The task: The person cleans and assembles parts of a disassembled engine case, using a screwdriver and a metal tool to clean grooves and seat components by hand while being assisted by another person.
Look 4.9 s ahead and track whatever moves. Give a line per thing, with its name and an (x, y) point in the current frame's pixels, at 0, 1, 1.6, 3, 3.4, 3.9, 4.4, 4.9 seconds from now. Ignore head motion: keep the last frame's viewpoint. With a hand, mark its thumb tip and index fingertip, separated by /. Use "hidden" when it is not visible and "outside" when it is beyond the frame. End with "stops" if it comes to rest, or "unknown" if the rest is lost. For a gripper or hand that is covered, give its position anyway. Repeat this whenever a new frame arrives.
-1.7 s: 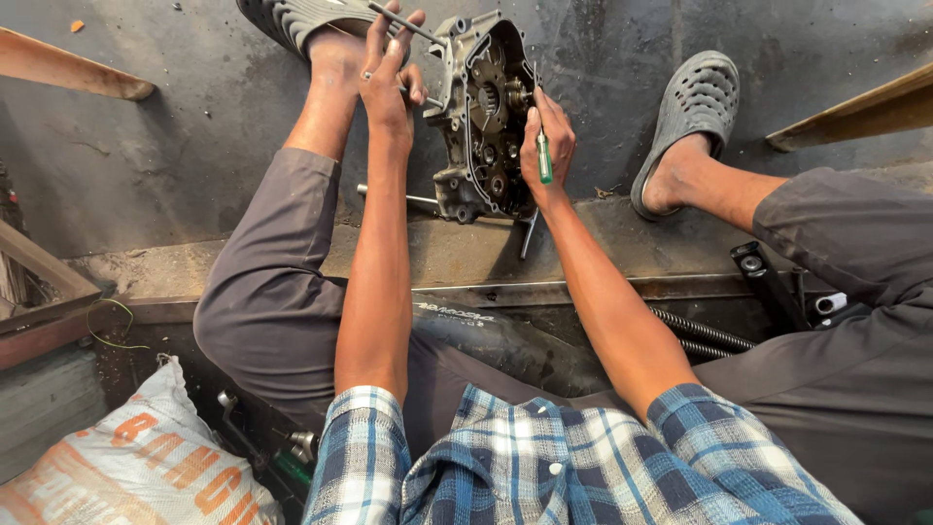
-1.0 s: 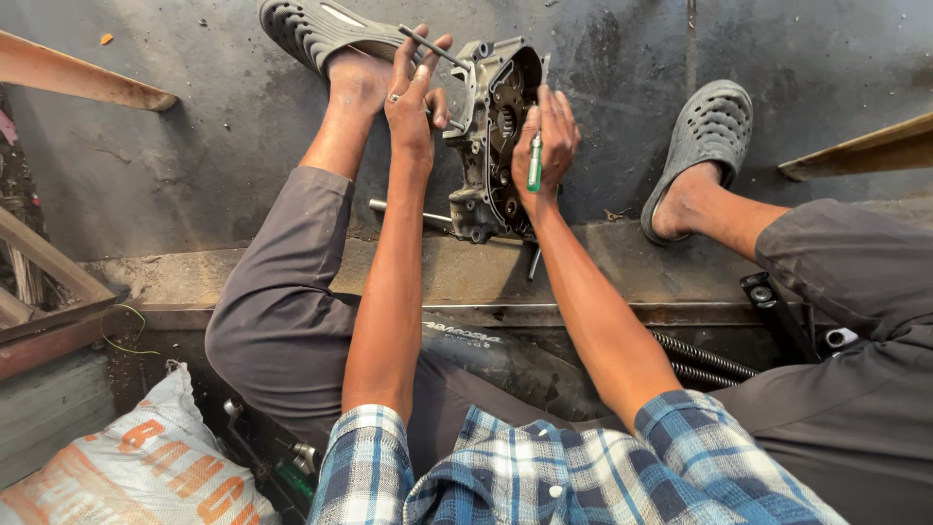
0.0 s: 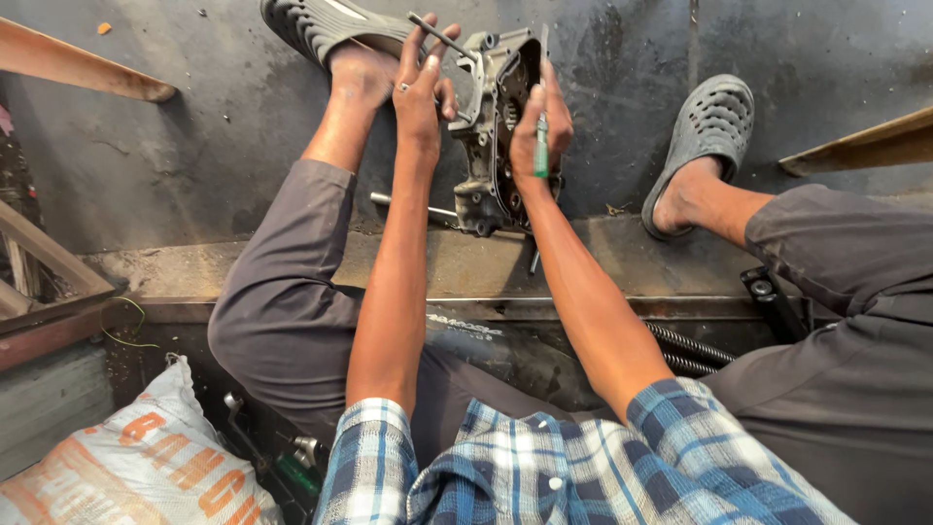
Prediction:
green-handled screwdriver: (542, 108) (538, 116) (598, 49) (605, 3) stops
right hand: (536, 92)/(543, 65) (539, 95)/(540, 69) (585, 33)/(569, 26) (571, 2)/(575, 18) outside outside outside outside

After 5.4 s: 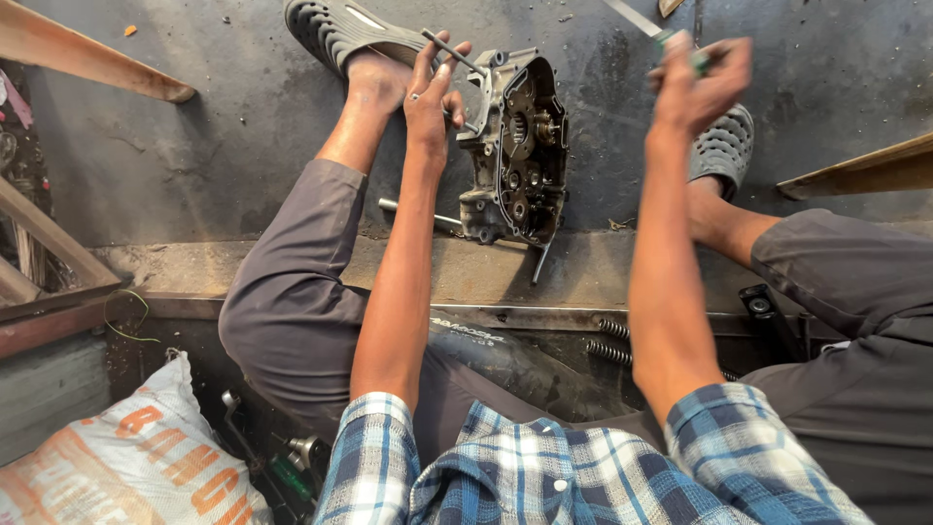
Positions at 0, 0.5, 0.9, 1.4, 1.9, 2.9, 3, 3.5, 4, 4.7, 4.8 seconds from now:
metal engine case half: (513, 147) (513, 150) (509, 164) (515, 171) (517, 173) (513, 164) (516, 166) (544, 159) (555, 164) stops
green-handled screwdriver: (649, 28) (592, 137) (502, 111) (506, 124) (526, 129) (552, 149) (586, 116) (591, 155) (625, 136) (611, 138) (615, 138)
left hand: (443, 67)/(442, 35) (440, 69)/(437, 39) (455, 68)/(452, 40) (478, 72)/(484, 56) (478, 74)/(497, 78) (421, 93)/(488, 39) (464, 100)/(506, 40) (541, 125)/(511, 80) (544, 196)/(511, 175) (553, 204)/(510, 177) (542, 202)/(513, 174)
right hand: (687, 33)/(702, 56) (583, 154)/(593, 146) (541, 152)/(527, 138) (542, 167)/(533, 150) (571, 170)/(560, 152) (546, 155)/(548, 137) (543, 153)/(550, 142) (560, 146)/(580, 145) (574, 147)/(593, 148) (563, 154)/(582, 140) (567, 154)/(585, 140)

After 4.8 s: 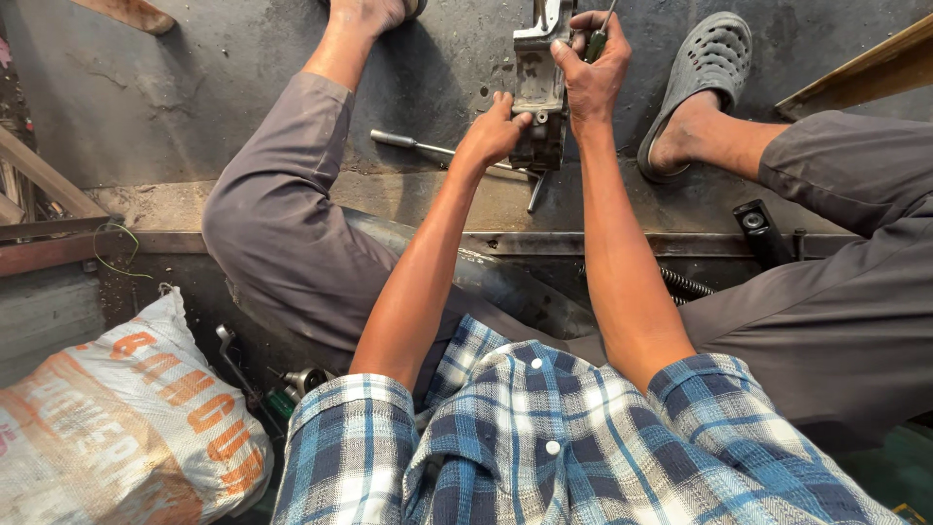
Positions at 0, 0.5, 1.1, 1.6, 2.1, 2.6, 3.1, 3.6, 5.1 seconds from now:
metal engine case half: (542, 77) (544, 76) (547, 74) (549, 64) (546, 48) (547, 32) (568, 33) (560, 45) outside
green-handled screwdriver: (605, 23) (606, 24) (612, 18) (622, 6) outside outside outside outside outside
left hand: (531, 118)/(501, 92) (528, 161)/(509, 95) (524, 143)/(526, 93) (553, 144)/(546, 99) (574, 113)/(538, 92) (572, 96)/(548, 76) (590, 106)/(568, 83) (581, 115)/(561, 94) (590, 52)/outside
right hand: (554, 46)/(573, 28) (556, 45)/(575, 28) (559, 41)/(576, 27) (598, 16)/(586, 16) outside outside outside outside outside

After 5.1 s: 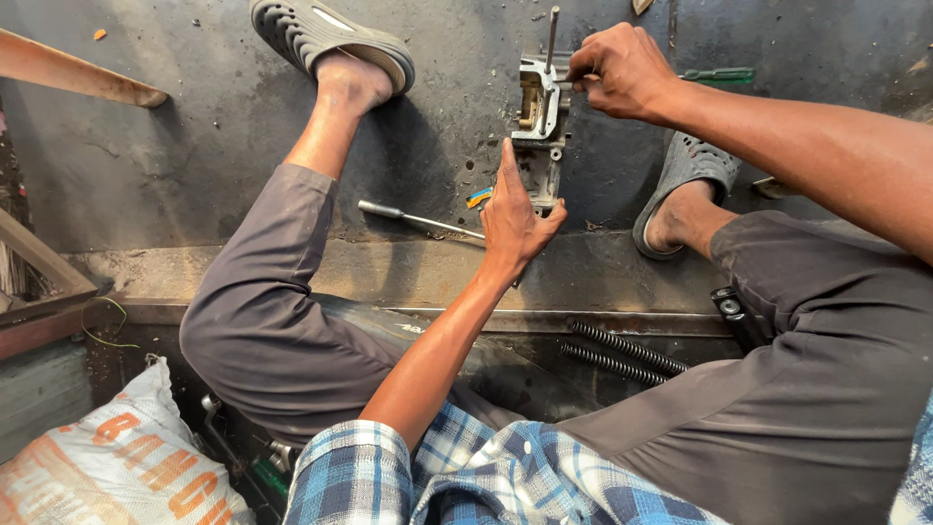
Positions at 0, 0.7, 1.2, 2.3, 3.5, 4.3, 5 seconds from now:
metal engine case half: (541, 140) (545, 150) (556, 160) (530, 159) stops
green-handled screwdriver: (659, 77) (669, 118) hidden hidden hidden hidden hidden
left hand: (560, 203)/(498, 137) (557, 213)/(502, 145) (552, 237)/(536, 150) (533, 199)/(509, 127) (536, 189)/(503, 131) stops
right hand: (587, 80)/(573, 76) (591, 119)/(583, 129) (604, 143)/(590, 128) (575, 158)/(560, 159) (594, 131)/(578, 125) (596, 142)/(560, 122) (594, 149)/(564, 123)

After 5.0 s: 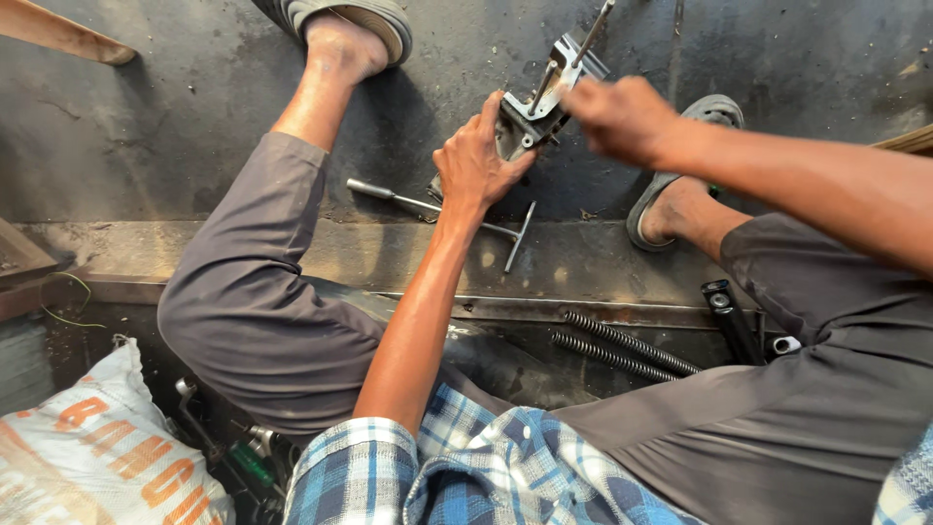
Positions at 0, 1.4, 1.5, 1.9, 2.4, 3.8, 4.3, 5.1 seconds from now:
green-handled screwdriver: hidden hidden hidden hidden (663, 73) (640, 36) (629, 58) (631, 61)
right hand: (598, 116)/(567, 87) (605, 88)/(591, 78) (591, 91)/(579, 87) (572, 102)/(551, 98) (567, 99)/(544, 96) (563, 80)/(538, 81) (545, 80)/(531, 78) (548, 77)/(537, 77)

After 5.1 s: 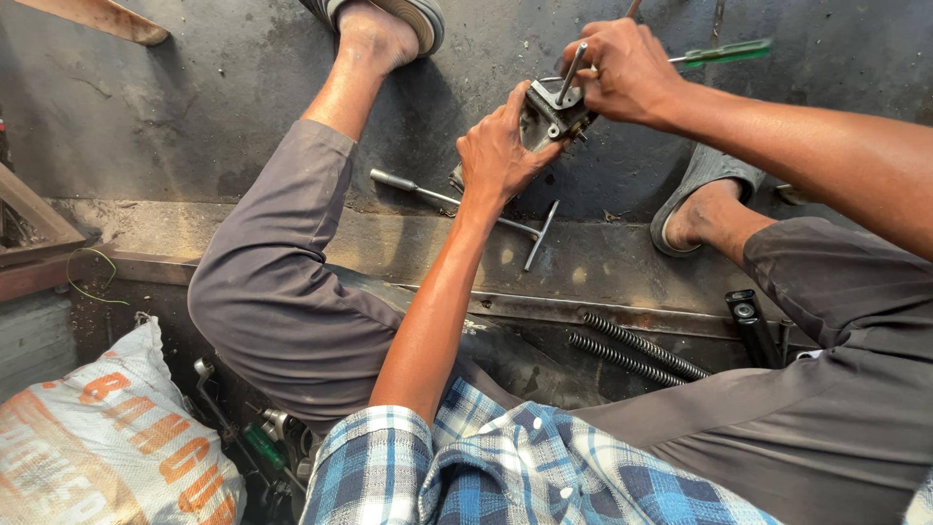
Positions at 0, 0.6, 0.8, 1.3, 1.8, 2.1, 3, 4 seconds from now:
metal engine case half: (551, 115) (560, 111) (565, 107) stops
green-handled screwdriver: (668, 61) (729, 37) (727, 28) (693, 18) (704, 5) (704, 1) (697, 12) (693, 76)
left hand: (566, 143)/(526, 80) (563, 147)/(541, 69) (563, 148)/(546, 72) (563, 148)/(551, 72) (562, 149)/(551, 72) (563, 148)/(551, 74) (561, 145)/(548, 71) (561, 140)/(543, 65)
right hand: (581, 74)/(570, 74) (642, 82)/(630, 70) (647, 38)/(644, 30) (627, 30)/(618, 23) (638, 21)/(620, 16) (641, 29)/(622, 22) (628, 32)/(617, 24) (643, 67)/(643, 64)

